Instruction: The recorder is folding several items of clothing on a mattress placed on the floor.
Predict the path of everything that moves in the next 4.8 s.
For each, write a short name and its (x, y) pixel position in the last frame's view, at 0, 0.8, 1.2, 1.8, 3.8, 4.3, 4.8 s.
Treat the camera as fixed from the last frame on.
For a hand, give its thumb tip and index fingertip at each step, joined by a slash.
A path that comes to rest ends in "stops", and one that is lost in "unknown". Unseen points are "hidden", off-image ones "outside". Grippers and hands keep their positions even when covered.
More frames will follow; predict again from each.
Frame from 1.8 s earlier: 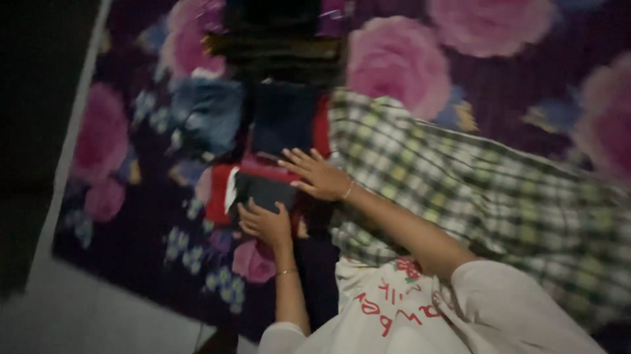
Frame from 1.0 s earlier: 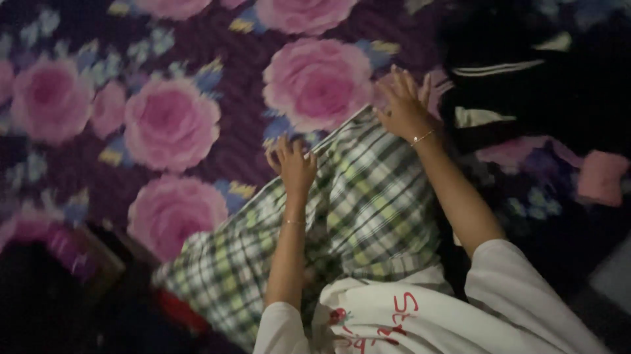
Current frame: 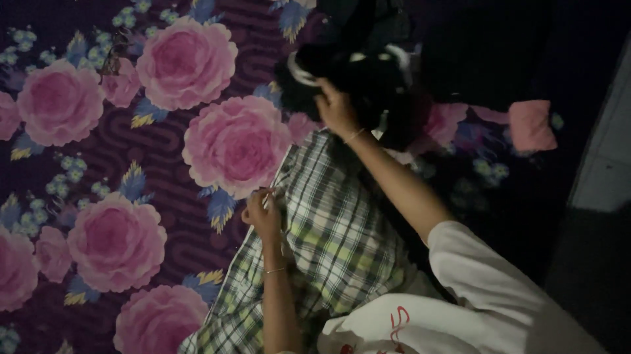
black garment with white stripes: (353, 87) (315, 128) (315, 128) (315, 128) (315, 128) (285, 182) outside
plain black garment: (498, 59) (501, 58) (304, 69) (168, 347) (190, 281) (105, 340) (102, 338)
left hand: (270, 196)/(270, 192) (232, 234)/(233, 229) (231, 227)/(206, 216) (107, 340)/(104, 331) unknown
right hand: (319, 94)/(318, 77) (460, 43)/(482, 34) (337, 49)/outside (158, 234)/(131, 231) (184, 203)/(179, 187) (314, 138)/(301, 122) (367, 98)/(361, 57)

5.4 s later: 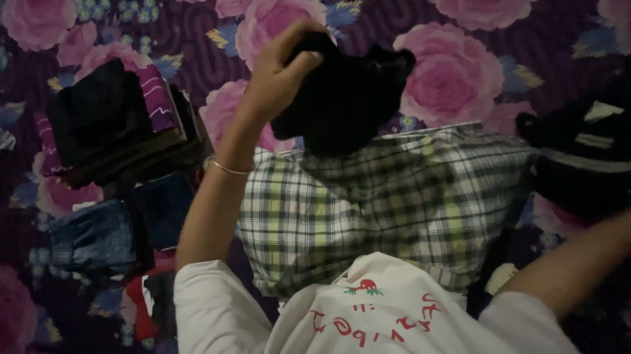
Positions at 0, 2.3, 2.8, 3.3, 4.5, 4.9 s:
plain black garment: (340, 96) (350, 47) (382, 78) (448, 44) (349, 123) (350, 123)
left hand: (316, 59)/(323, 35) (305, 54)/(289, 18) unknown
right hand: (570, 134)/(576, 110) outside (500, 33)/(501, 25) (413, 130)/(412, 117) (399, 92)/(408, 85) (404, 85)/(411, 76)

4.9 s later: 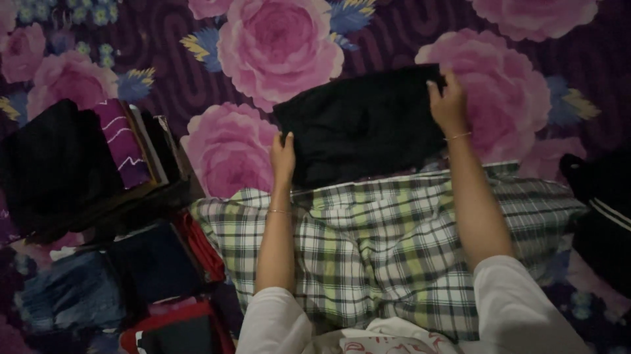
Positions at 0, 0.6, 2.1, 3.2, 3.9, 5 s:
left hand: (290, 133)/(284, 131) (287, 131)/(284, 137) (320, 166)/(314, 165) (303, 153)/(294, 145) (358, 148)/(348, 135) (353, 137)/(353, 131)
right hand: (427, 83)/(436, 71) (423, 83)/(445, 58) (437, 131)/(436, 124) (429, 122)/(449, 106) (380, 142)/(378, 125) (367, 137)/(374, 127)

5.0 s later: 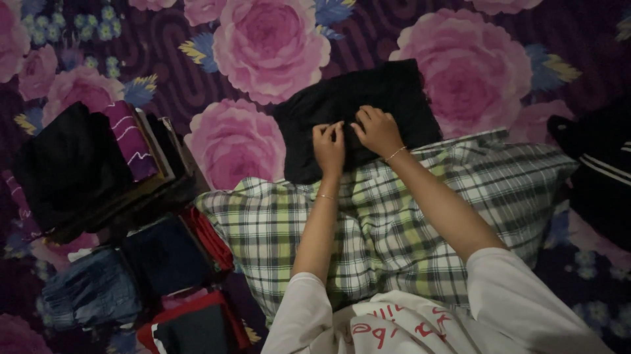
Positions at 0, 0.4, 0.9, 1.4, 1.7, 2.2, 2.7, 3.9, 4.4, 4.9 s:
plain black garment: (353, 116) (352, 115) (345, 117) (342, 125) (345, 128) (351, 131) (351, 131) (353, 127) (348, 135) (353, 132)
left hand: (338, 126)/(338, 120) (335, 128)/(334, 116) (355, 107)/(341, 117) (345, 106)/(334, 107) (340, 118)/(328, 114) (353, 135)/(342, 110) (349, 136)/(340, 115) (291, 143)/(287, 153) (287, 149)/(283, 152) (326, 152)/(314, 131)
right hand: (353, 125)/(358, 114) (354, 122)/(365, 106) (356, 112)/(365, 83) (354, 120)/(367, 88) (355, 124)/(366, 92) (357, 129)/(372, 97) (372, 115)/(387, 89) (385, 116)/(389, 94) (381, 129)/(391, 101) (376, 131)/(385, 103)

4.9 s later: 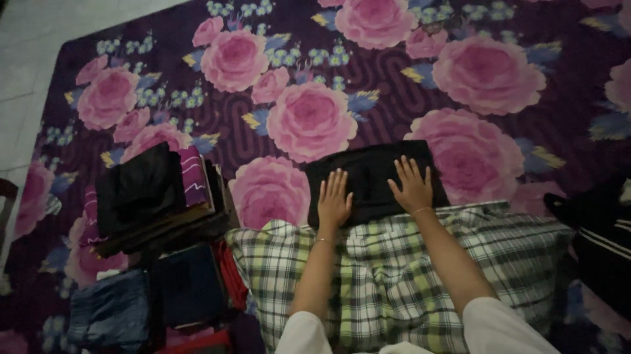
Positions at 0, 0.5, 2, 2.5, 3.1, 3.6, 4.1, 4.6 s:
left hand: (347, 190)/(338, 170) (338, 185)/(327, 167) (366, 202)/(358, 183) (367, 205)/(364, 185) (368, 202)/(371, 192) (365, 201)/(366, 194) (368, 197)/(364, 175) (369, 200)/(361, 173)
right hand: (390, 179)/(399, 157) (399, 171)/(413, 152) (361, 185)/(362, 172) (374, 177)/(379, 174) (371, 191)/(368, 169) (369, 198)/(368, 165) (367, 201)/(368, 168) (385, 176)/(391, 155)

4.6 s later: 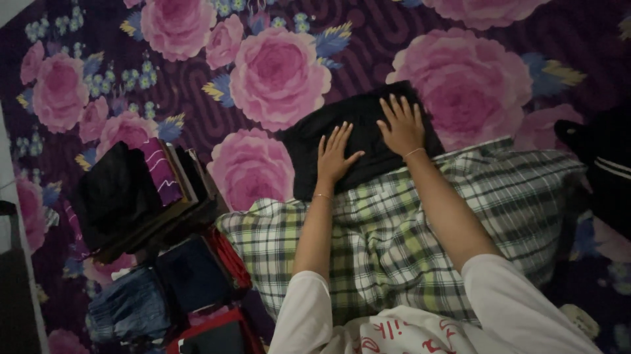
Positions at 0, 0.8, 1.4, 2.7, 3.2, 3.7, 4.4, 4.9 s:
plain black garment: (359, 136) (360, 138) (360, 137) (334, 158) stops
left hand: (364, 153)/(350, 124) (363, 153)/(349, 126) (362, 152)/(349, 126) (374, 103)/(375, 92) (387, 102)/(381, 101) (375, 99)/(378, 97) (386, 98)/(373, 99) (376, 101)/(374, 104)
right hand: (378, 121)/(380, 96) (420, 107)/(423, 105) (431, 101)/(431, 100) (398, 151)/(408, 141) (400, 167)/(403, 159) (400, 169)/(404, 161) (405, 155)/(405, 156) (402, 161)/(406, 156)

